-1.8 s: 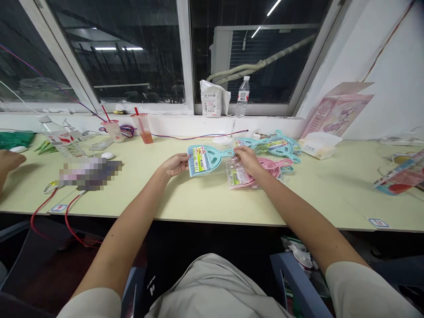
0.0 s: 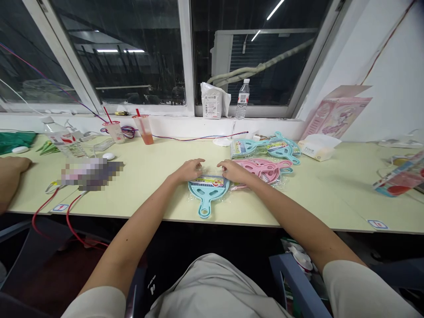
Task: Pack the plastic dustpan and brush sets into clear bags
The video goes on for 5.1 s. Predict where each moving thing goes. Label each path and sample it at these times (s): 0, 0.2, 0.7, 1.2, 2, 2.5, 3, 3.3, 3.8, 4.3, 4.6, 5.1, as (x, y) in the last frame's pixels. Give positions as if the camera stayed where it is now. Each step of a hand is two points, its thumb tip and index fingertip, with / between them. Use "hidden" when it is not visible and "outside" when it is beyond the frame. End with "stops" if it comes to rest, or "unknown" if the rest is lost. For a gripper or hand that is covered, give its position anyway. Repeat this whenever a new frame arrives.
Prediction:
left hand: (201, 173)/(206, 162) (197, 174)/(201, 171) (197, 177)/(201, 176) (195, 175)/(206, 176) (201, 177)/(203, 181) (201, 177)/(193, 179) (196, 172)/(193, 176) (190, 174)/(191, 174) (188, 175)/(192, 175) (189, 173)/(194, 174) (192, 176)/(202, 177) (188, 175)/(193, 178)
right hand: (225, 173)/(217, 167) (222, 175)/(217, 169) (223, 174)/(216, 173) (220, 174)/(210, 177) (212, 181)/(208, 179) (213, 178)/(214, 183) (216, 176)/(217, 178) (220, 173)/(221, 174) stops

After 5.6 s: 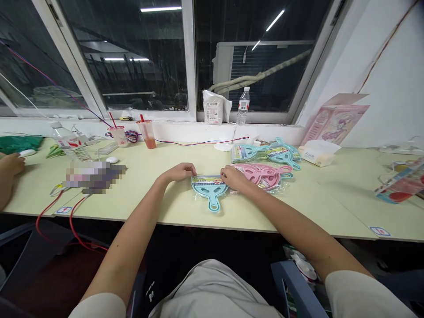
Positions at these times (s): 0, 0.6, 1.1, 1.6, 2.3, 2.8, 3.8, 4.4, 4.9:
blue dustpan and brush set in clear bag: (211, 189) (211, 190) (211, 190) (212, 190) (207, 192) (192, 184) (214, 161) stops
left hand: (193, 175)/(195, 176) (195, 178)/(194, 180) (191, 179)/(194, 180) (190, 180)/(194, 182) (185, 173)/(188, 174) (175, 166)/(178, 165) (185, 171)/(187, 171) stops
right hand: (223, 175)/(222, 178) (223, 176)/(222, 179) (223, 176)/(223, 179) (224, 175)/(222, 179) (206, 200)/(220, 194) (210, 179)/(206, 179) (262, 152)/(256, 153) (236, 169)/(236, 172) (247, 162)/(245, 166)

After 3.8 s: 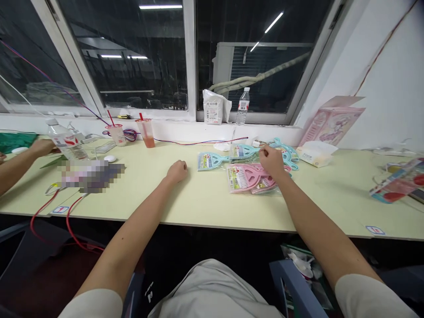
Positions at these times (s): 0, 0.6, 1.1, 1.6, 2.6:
left hand: (185, 171)/(187, 170) (185, 172)/(188, 169) (185, 172)/(188, 169) (185, 172)/(188, 169) (204, 174)/(207, 169)
right hand: (262, 152)/(257, 153) (236, 169)/(236, 172) (247, 162)/(245, 166) (283, 162)/(281, 163) (242, 162)/(239, 164)

